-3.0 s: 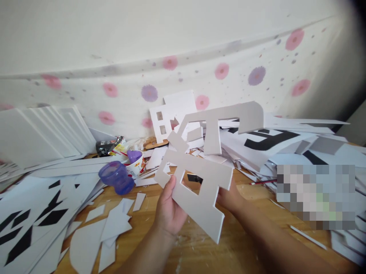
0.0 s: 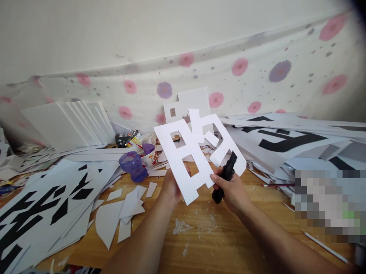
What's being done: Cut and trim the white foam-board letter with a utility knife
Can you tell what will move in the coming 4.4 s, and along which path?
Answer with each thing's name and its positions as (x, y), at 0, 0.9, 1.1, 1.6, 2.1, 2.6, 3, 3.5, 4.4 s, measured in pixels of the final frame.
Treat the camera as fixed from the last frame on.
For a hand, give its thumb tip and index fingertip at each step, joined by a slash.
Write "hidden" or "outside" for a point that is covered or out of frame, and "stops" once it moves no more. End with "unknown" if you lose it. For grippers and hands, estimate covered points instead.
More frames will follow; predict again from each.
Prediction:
white foam-board character cutout: (198, 150) (208, 138) (205, 136) (200, 132) (213, 137) (223, 140) (226, 140) (214, 134) (193, 137)
black utility knife: (225, 177) (237, 171) (236, 167) (218, 176) (218, 177) (220, 177) (221, 178) (221, 177) (233, 166)
left hand: (188, 167)/(186, 172) (199, 179)/(201, 181) (199, 177)/(202, 186) (192, 173)/(194, 175) (195, 175)/(197, 177) (197, 175)/(196, 177) (197, 176)/(200, 175) (195, 175)/(195, 179) (188, 167)/(191, 174)
right hand: (211, 175)/(215, 174) (219, 169)/(220, 168) (222, 167)/(223, 166) (220, 181)/(214, 169) (220, 183)/(217, 168) (222, 183)/(219, 169) (224, 184)/(220, 169) (224, 182)/(221, 168) (220, 170)/(219, 165)

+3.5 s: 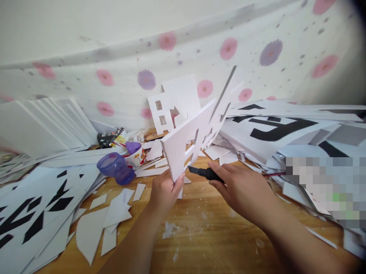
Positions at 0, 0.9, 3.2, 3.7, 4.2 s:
white foam-board character cutout: (202, 128) (177, 133) (187, 140) (186, 139) (183, 138)
black utility knife: (210, 174) (222, 162) hidden hidden (334, 218)
left hand: (182, 174)/(183, 179) (174, 167)/(178, 174) (173, 161)/(173, 160) (173, 162)/(173, 161) (172, 162)/(172, 158)
right hand: (214, 180)/(210, 164) (208, 167)/(209, 161) unknown

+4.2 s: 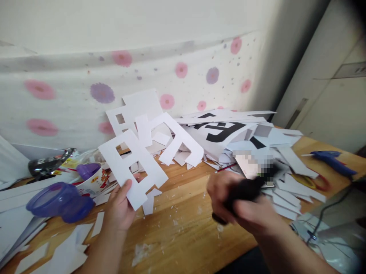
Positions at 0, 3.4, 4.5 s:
white foam-board character cutout: (148, 152) hidden (120, 174)
black utility knife: (246, 192) (198, 162) (154, 146)
right hand: (217, 191)/(212, 184) (197, 166)/(195, 154) (158, 151)/(150, 133)

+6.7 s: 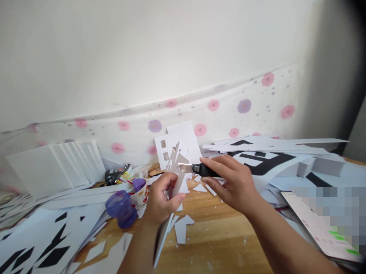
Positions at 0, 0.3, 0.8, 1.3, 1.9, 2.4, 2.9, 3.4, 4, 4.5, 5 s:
white foam-board character cutout: (174, 189) (174, 186) (175, 189) (175, 188) (172, 160) (171, 151) (171, 140) (170, 153) (183, 158) (186, 160) (186, 158)
black utility knife: (204, 170) (211, 165) (207, 169) (210, 167) (222, 171) (220, 170) (222, 170) (221, 168) (228, 168) (230, 165) (227, 161)
left hand: (184, 192)/(180, 186) (182, 194)/(180, 186) (184, 194)/(181, 187) (184, 193)/(179, 188) (188, 190)/(184, 183) (183, 185)/(188, 173) (202, 193)/(201, 201) (182, 180)/(185, 175) (197, 195)/(203, 188) (200, 198)/(204, 188) (200, 200)/(207, 191)
right hand: (205, 178)/(201, 161) (212, 172)/(206, 156) (207, 177)/(202, 160) (211, 173)/(207, 158) (213, 162)/(208, 159) (203, 172)/(206, 172) (207, 165)/(209, 166) (209, 169)/(210, 170) (219, 168)/(217, 169) (219, 165)/(217, 166) (217, 162)/(216, 164)

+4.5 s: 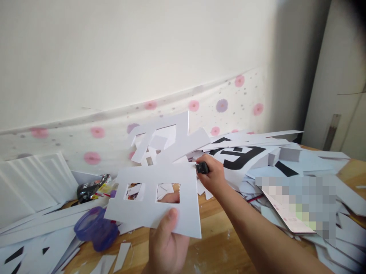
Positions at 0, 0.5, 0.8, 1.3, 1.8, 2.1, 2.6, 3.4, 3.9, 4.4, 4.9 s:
white foam-board character cutout: (160, 167) (160, 164) (152, 162) (156, 161) (145, 159) (148, 153) (118, 170) (137, 198) (147, 193) (158, 196) (154, 199)
black utility knife: (202, 167) (202, 163) (209, 163) (214, 160) (221, 155) (211, 160) (183, 196) (229, 232) (235, 239) stops
left hand: (175, 206)/(180, 194) (175, 208)/(184, 197) (168, 201)/(175, 191) (175, 201)/(179, 192) (175, 199)/(177, 193) (142, 206)/(161, 189) unknown
right hand: (198, 166)/(197, 168) (197, 164)/(197, 165) (195, 163)/(195, 165) (196, 163)/(196, 163) (221, 144)/(212, 146) (200, 155)/(204, 154) (176, 181)/(180, 181) (226, 236)/(218, 223) (257, 205)/(250, 199) (270, 193)/(265, 187) (195, 210)/(193, 207)

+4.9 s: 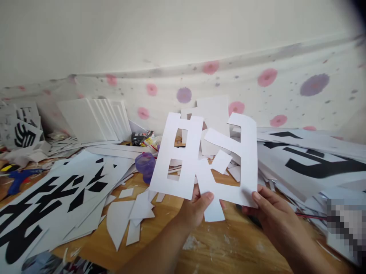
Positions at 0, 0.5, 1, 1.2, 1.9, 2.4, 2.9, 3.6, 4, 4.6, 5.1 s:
white foam-board character cutout: (203, 164) (211, 162) (218, 161) (219, 161) (219, 158) (219, 159) (219, 157) (208, 163) (216, 165) (225, 187) (216, 201)
left hand: (214, 192)/(219, 197) (209, 190)/(209, 176) (198, 178)/(205, 182) (203, 180)/(207, 185) (204, 187)/(206, 190) (207, 193)/(207, 196) (203, 190)/(204, 197) (191, 174)/(188, 160) (196, 178)/(192, 163) (195, 199)/(194, 176) (185, 208)/(186, 185)
right hand: (251, 193)/(244, 188) (252, 193)/(249, 195) (257, 193)/(256, 194) (258, 193)/(256, 193) (254, 192)/(251, 193) (253, 193)/(250, 195) (255, 193)/(251, 194) (264, 188)/(258, 179) (278, 195)/(282, 177) (288, 186)/(279, 183) (315, 195)/(307, 194)

